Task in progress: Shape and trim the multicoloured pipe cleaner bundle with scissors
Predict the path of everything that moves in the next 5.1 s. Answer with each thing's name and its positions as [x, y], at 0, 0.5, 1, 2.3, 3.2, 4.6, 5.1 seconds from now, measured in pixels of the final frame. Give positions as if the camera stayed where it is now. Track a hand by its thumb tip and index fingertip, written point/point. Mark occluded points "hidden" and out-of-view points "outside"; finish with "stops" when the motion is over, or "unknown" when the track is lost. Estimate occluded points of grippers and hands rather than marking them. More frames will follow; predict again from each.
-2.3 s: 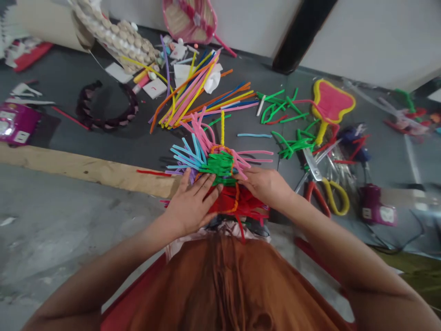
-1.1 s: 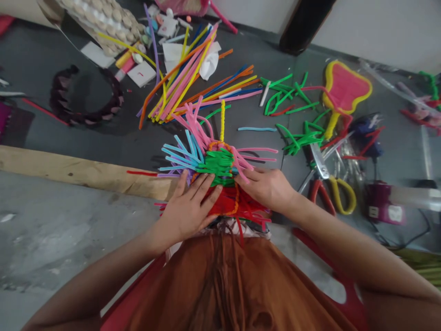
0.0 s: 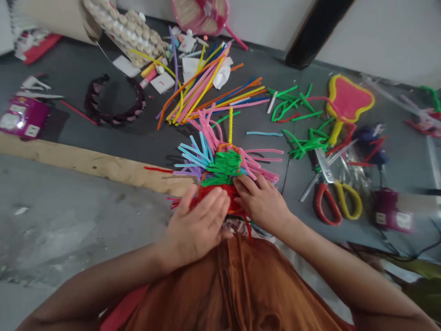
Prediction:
multicoloured pipe cleaner bundle: [224, 178] [225, 176] [225, 175] [223, 177] [228, 177] [236, 188] [232, 183]
left hand: [233, 227]/[230, 197] [221, 179]/[222, 176] [221, 177]/[222, 176] [205, 192]/[222, 183] [244, 201]/[231, 162] [237, 215]/[246, 168] [242, 225]/[234, 176]
right hand: [237, 197]/[232, 181] [238, 188]/[232, 180] [240, 188]/[232, 179] [220, 207]/[227, 178] [293, 166]/[274, 156] [248, 194]/[243, 171] [272, 169]/[254, 162]

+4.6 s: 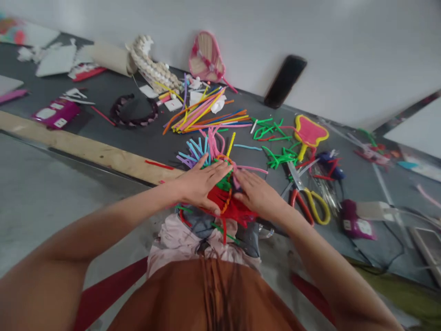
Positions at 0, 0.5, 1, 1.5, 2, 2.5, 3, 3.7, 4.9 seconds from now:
multicoloured pipe cleaner bundle: [220, 184] [217, 180] [207, 184] [202, 180] [214, 180] stops
left hand: [220, 208]/[230, 168] [224, 219]/[220, 176] [198, 212]/[206, 167] [178, 212]/[179, 155] [213, 227]/[228, 184] [220, 216]/[227, 184] [221, 211]/[229, 183] [223, 212]/[227, 182] [217, 221]/[227, 180]
right hand: [231, 192]/[228, 172] [249, 166]/[235, 161] [213, 203]/[217, 166] [237, 175]/[228, 158] [239, 208]/[226, 203] [240, 192]/[235, 192] [232, 200]/[231, 190] [233, 197]/[227, 198] [216, 217]/[228, 206]

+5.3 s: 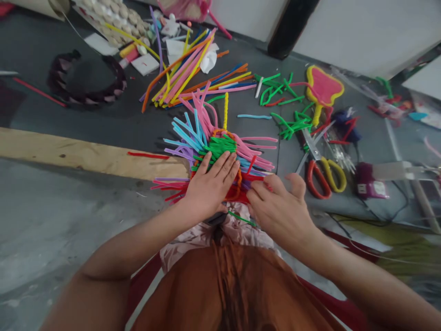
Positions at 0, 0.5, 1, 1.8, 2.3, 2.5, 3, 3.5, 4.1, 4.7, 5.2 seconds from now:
left hand: [225, 204]/[238, 162] [226, 184]/[225, 182] [219, 189]/[222, 181] [227, 184]/[228, 182] [229, 194]/[226, 185] [231, 203]/[227, 187] [227, 196]/[230, 187] [229, 196]/[229, 188] [230, 194]/[231, 190] [226, 188]/[233, 189] [233, 187]/[233, 190]
right hand: [255, 197]/[253, 204] [299, 214]/[279, 212] [237, 187]/[237, 191] [254, 203]/[254, 200] [252, 192]/[247, 194] [254, 187]/[249, 189] [252, 208]/[237, 204] [253, 203]/[250, 201] [266, 239]/[254, 242] [246, 191]/[243, 195] [245, 190]/[241, 192]

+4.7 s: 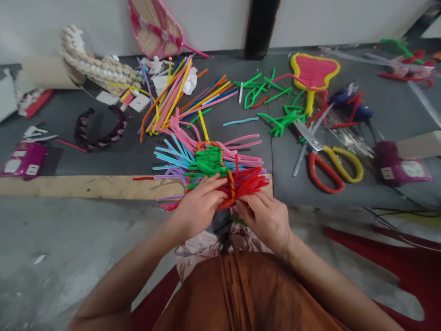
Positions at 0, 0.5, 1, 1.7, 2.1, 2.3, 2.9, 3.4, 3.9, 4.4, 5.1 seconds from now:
left hand: [219, 198]/[228, 197] [227, 197]/[229, 198] [222, 192]/[227, 194] [227, 204]/[229, 180] [227, 204]/[230, 182] [227, 210]/[226, 183] [226, 205]/[228, 179] [229, 208]/[230, 180] [228, 209]/[228, 178] [225, 199]/[227, 177] [224, 206]/[226, 176]
right hand: [239, 199]/[239, 203] [237, 197]/[236, 200] [236, 193]/[229, 192] [224, 199]/[224, 203] [262, 163]/[265, 166] [239, 200]/[237, 200] [222, 200]/[224, 203] [235, 180]/[250, 180] [240, 198]/[238, 201] [259, 194]/[273, 205] [235, 217]/[232, 187]

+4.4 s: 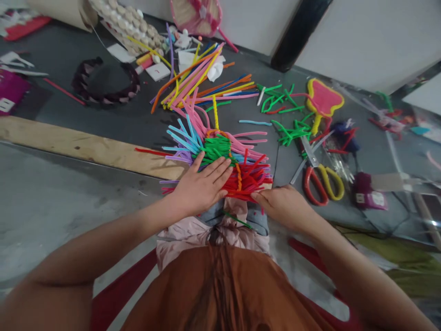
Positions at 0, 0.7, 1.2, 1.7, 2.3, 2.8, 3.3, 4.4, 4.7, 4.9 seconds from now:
multicoloured pipe cleaner bundle: [218, 165] [216, 164] [215, 166] [216, 161] [214, 163] [213, 160] [226, 158] [275, 158] [260, 171] [245, 173]
left hand: [226, 190]/[232, 170] [222, 197]/[230, 169] [234, 205]/[235, 169] [239, 205]/[235, 166] [219, 197]/[212, 145] [221, 198]/[212, 145] [218, 172]/[218, 134] [263, 119]/[247, 135] [256, 144]/[243, 147] [249, 149]/[243, 147]
right hand: [258, 192]/[267, 205] [230, 209]/[233, 181] [269, 198]/[262, 173] [236, 196]/[241, 169] [207, 167]/[218, 137] [224, 155]/[227, 131] [324, 178]/[320, 172] [336, 166]/[288, 139] [287, 164]/[268, 158] [273, 167]/[266, 152]

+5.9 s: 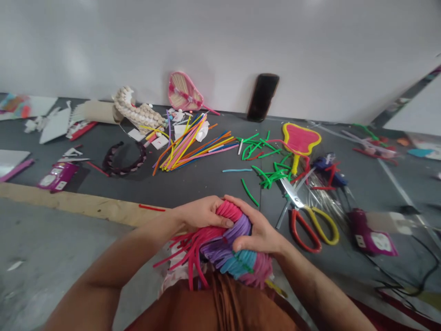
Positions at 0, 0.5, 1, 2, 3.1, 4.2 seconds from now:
multicoloured pipe cleaner bundle: [225, 243] [230, 217] [256, 143] [212, 201] [207, 205] [207, 202]
left hand: [239, 227]/[231, 229] [243, 186]/[241, 171] [253, 246]/[262, 202] [201, 243]/[206, 218] [197, 235]/[202, 226] [194, 252]/[209, 243]
right hand: [234, 252]/[224, 194] [241, 196]/[245, 178] [275, 159]/[293, 135] [245, 218]/[233, 196] [209, 237]/[211, 235] [201, 228]/[210, 228]

